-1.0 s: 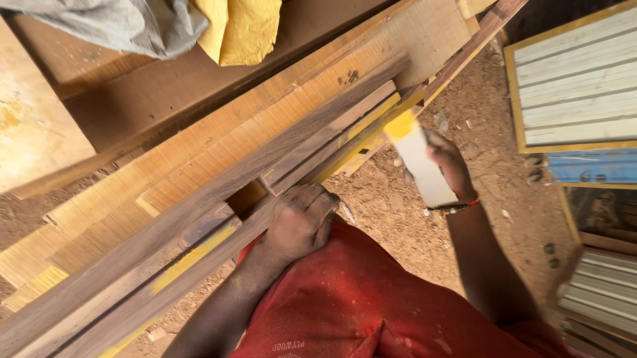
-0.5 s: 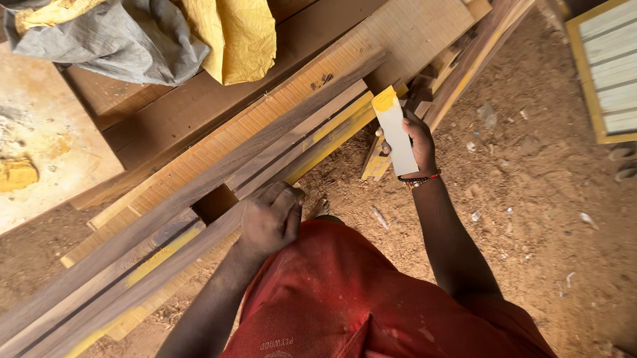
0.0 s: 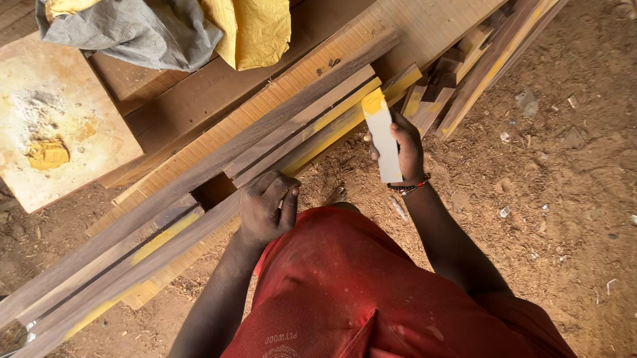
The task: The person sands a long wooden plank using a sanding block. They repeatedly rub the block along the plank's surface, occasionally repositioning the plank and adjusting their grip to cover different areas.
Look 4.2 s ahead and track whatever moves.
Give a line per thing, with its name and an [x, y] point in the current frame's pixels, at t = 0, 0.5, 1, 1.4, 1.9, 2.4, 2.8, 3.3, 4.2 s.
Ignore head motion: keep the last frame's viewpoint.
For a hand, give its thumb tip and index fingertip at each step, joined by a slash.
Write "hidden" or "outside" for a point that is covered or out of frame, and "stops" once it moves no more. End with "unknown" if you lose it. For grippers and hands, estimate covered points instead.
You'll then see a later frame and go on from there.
flat metal scraper with yellow putty on its tip: [382, 136] [387, 148] [394, 135] [397, 125] [411, 100] [378, 119] [360, 153] [395, 212] [390, 221]
left hand: [293, 185]/[296, 188] [294, 185]/[297, 186] [296, 191]/[297, 195] [294, 193]/[296, 189] [285, 214]/[284, 211] [272, 217]/[271, 211] [284, 215]/[284, 208] [351, 181]/[360, 172] [302, 153]/[305, 112]
right hand: [394, 125]/[376, 110] [400, 137]/[378, 126] [391, 150]/[387, 121] [396, 138]/[389, 117] [399, 102]/[402, 89] [368, 127]/[371, 116] [350, 162]/[348, 153] [392, 215]/[388, 201] [387, 229]/[381, 207]

